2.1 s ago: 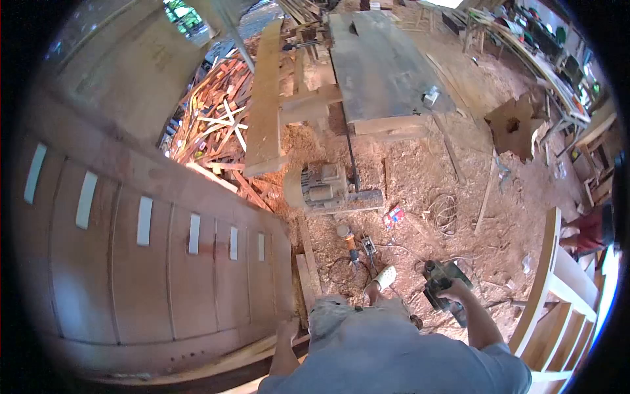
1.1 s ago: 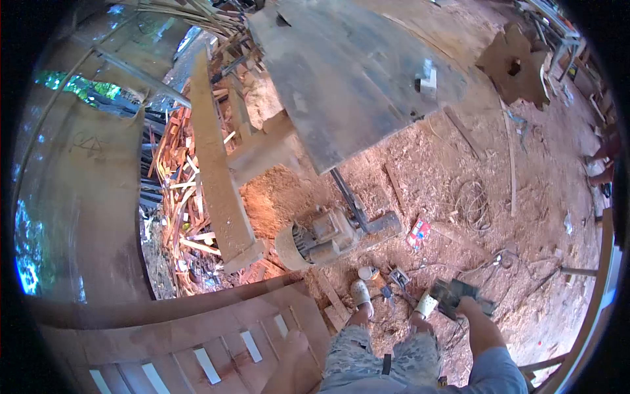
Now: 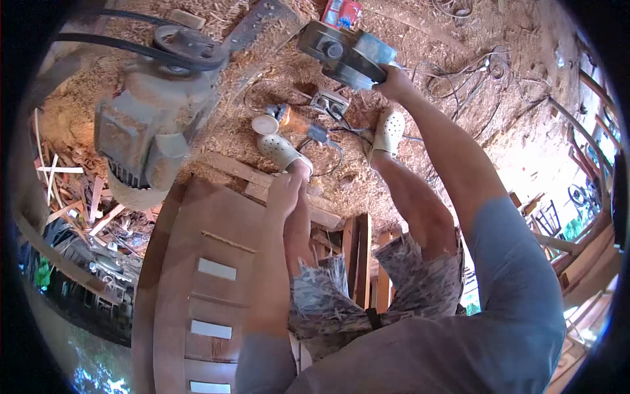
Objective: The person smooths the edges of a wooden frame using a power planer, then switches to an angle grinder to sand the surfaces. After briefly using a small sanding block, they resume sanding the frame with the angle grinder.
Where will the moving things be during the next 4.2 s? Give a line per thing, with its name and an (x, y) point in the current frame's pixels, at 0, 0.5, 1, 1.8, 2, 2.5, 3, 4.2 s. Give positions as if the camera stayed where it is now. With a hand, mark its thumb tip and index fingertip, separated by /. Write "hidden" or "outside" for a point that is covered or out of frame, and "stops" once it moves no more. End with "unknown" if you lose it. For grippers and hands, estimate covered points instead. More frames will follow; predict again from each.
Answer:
teal electric power planer: (346, 55) (400, 40) stops
orange and black angle grinder: (293, 123) (293, 123) (394, 187) (422, 308) (457, 343) (426, 381) (413, 383) (441, 380)
extension socket box on a wood block: (330, 102) (330, 102) (330, 102) (352, 224) (389, 249) (435, 285) (477, 392) (557, 285)
black power cord: (340, 158) (340, 158) (326, 180) (326, 293) (362, 315) (385, 327) hidden (525, 286)
left hand: (299, 172)/(294, 181) (306, 112)/(298, 119) (309, 158)/(307, 157) (346, 253)/(339, 249) (389, 277)/(389, 269) (431, 303)/(419, 287) outside (572, 284)/(569, 281)
right hand: (374, 87)/(374, 70) (368, 151)/(376, 146) (376, 192)/(375, 187) (439, 289)/(431, 290) (468, 330)/(461, 327) (428, 377)/(425, 373) (415, 381)/(418, 376) (436, 383)/(442, 376)

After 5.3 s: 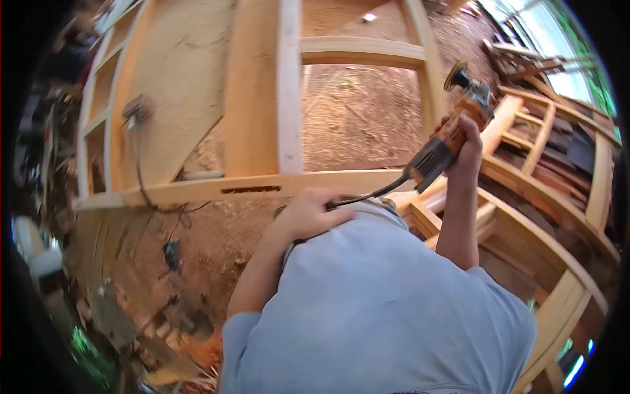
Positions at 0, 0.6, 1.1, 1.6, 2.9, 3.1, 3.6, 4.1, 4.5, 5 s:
orange and black angle grinder: (456, 128) (460, 196) (352, 206) (342, 204) (116, 211) (122, 212) (271, 235) (136, 215) (116, 211) (185, 214)
black power cord: (345, 201) (259, 208) (239, 227) (228, 222) (102, 220) (108, 219) (134, 241) (111, 225) (100, 219) (124, 224)
left hand: (348, 211)/(336, 207) (218, 176)/(212, 182) (213, 197)/(205, 188) (162, 211)/(167, 206) (87, 225)/(89, 223) (87, 224)/(88, 223) (109, 229)/(109, 229) (97, 227)/(97, 226) (92, 224)/(93, 224) (108, 225)/(107, 225)
right hand: (463, 115)/(455, 112) (452, 196)/(454, 190) (347, 222)/(350, 204) (334, 218)/(341, 205) (114, 221)/(123, 209) (119, 222)/(128, 209) (258, 223)/(271, 219) (130, 223)/(142, 211) (113, 220)/(125, 206) (174, 223)/(193, 209)

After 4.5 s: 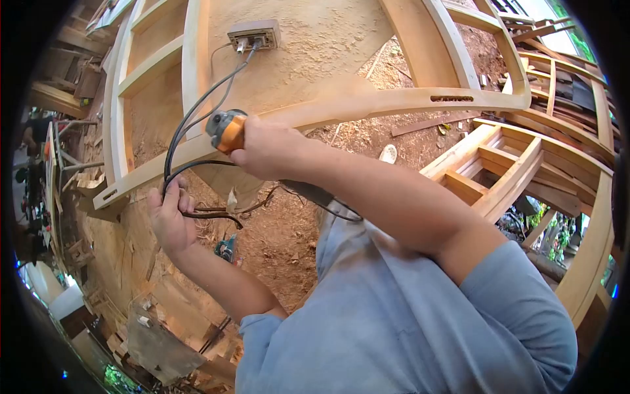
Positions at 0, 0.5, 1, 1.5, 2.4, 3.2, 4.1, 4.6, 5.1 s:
orange and black angle grinder: (242, 138) (413, 115) (336, 126) (486, 122) (518, 123) (542, 125) (467, 9) (518, 34) (479, 18)
black power cord: (192, 164) (240, 171) (264, 173) (336, 161) (365, 143) (412, 128) (419, 117) (412, 129) (409, 125)
left hand: (171, 178)/(172, 177) (203, 180)/(203, 178) (271, 175)/(269, 174) (315, 162)/(312, 162) (318, 99)/(310, 117) (376, 87)/(371, 100) (371, 90)/(371, 95) (365, 90)/(360, 105) (357, 84)/(352, 94)
right hand: (238, 152)/(258, 132) (405, 124)/(411, 114) (347, 143)/(356, 124) (481, 124)/(481, 120) (516, 124)/(512, 120) (541, 127)/(536, 122) (466, 12)/(465, 17) (513, 30)/(510, 33) (476, 15)/(475, 20)

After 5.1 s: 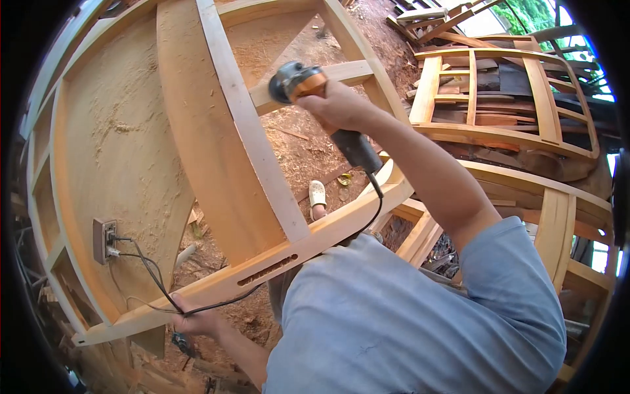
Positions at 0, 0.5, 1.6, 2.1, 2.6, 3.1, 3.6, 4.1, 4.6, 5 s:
orange and black angle grinder: (315, 96) (365, 85) (328, 80) (274, 96) (379, 71) (343, 87) (288, 120) (339, 239) (287, 131) (373, 68)
black power cord: (236, 299) (239, 298) (228, 306) (221, 279) (225, 266) (222, 264) (217, 323) (207, 324) (224, 292) (255, 254)
left hand: (173, 292)/(178, 293) (168, 294)/(171, 292) (165, 291)/(169, 299) (168, 281)/(173, 283) (170, 279)/(177, 286) (172, 281)/(174, 283) (156, 328)/(171, 342) (157, 321)/(164, 332) (177, 307)/(184, 310) (191, 279)/(191, 281)
right hand: (304, 98)/(311, 98) (352, 86)/(352, 86) (318, 84)/(319, 83) (268, 101)/(278, 98) (371, 67)/(373, 72) (330, 87)/(332, 87) (279, 137)/(288, 127) (338, 254)/(336, 226) (288, 149)/(288, 134) (370, 75)/(366, 73)

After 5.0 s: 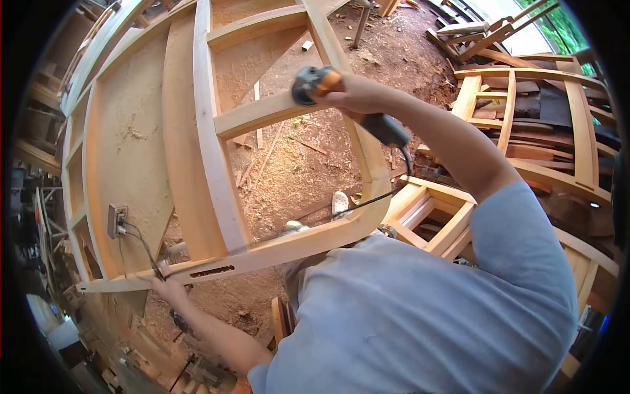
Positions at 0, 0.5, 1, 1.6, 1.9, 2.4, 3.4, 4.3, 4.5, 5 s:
orange and black angle grinder: (333, 91) (409, 139) (415, 177) (425, 111) (442, 149) (454, 166) (466, 137) (500, 64) (467, 95) (402, 107)
black power cord: (226, 256) (251, 280) (280, 263) (258, 270) (158, 285) (154, 282) (417, 227) (362, 254) (301, 300) (332, 295)
left hand: (159, 261)/(163, 264) (171, 261)/(190, 272) (222, 249)/(221, 255) (179, 293)/(174, 291) (134, 238)/(134, 245) (121, 227)/(123, 226) (98, 208)/(93, 211) (217, 333)/(216, 332) (187, 338)/(196, 325) (197, 342)/(188, 346)
right hand: (322, 100)/(331, 96) (401, 152)/(405, 143) (412, 193)/(409, 177) (422, 95)/(411, 99) (445, 128)/(431, 130) (467, 156)/(456, 147) (464, 109)/(455, 118) (495, 43)/(483, 44) (462, 104)/(460, 99) (405, 119)/(398, 105)

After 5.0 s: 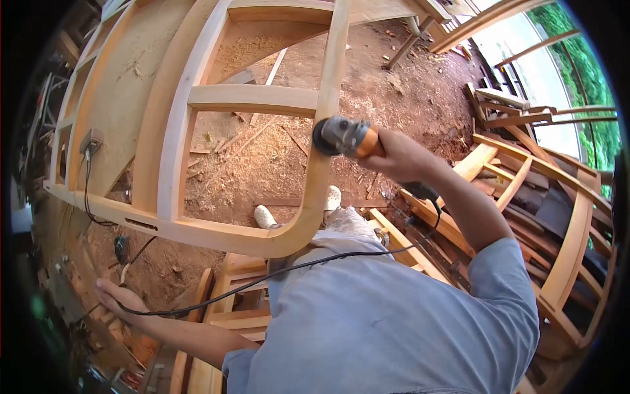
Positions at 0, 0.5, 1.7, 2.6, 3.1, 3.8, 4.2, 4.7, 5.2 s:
orange and black angle grinder: (368, 145) (369, 50) (369, 65) (374, 36) (364, 71) outside outside outside outside
black power cord: (226, 294) (253, 296) (260, 285) (299, 212) (294, 197) (321, 61) (314, 50) (317, 43) (319, 31)
left hand: (97, 276)/(95, 276) (140, 323)/(136, 321) (126, 301)/(115, 295) (110, 254)/(111, 266) (116, 234)/(109, 247) (187, 25)/(180, 45) (183, 13)/(175, 33) (184, 11)/(179, 33) (179, 9)/(173, 30)
right hand: (363, 159)/(367, 142) (358, 58)/(360, 56) (363, 76)/(364, 73) (372, 46)/(368, 42) (375, 76)/(373, 67) outside outside outside outside

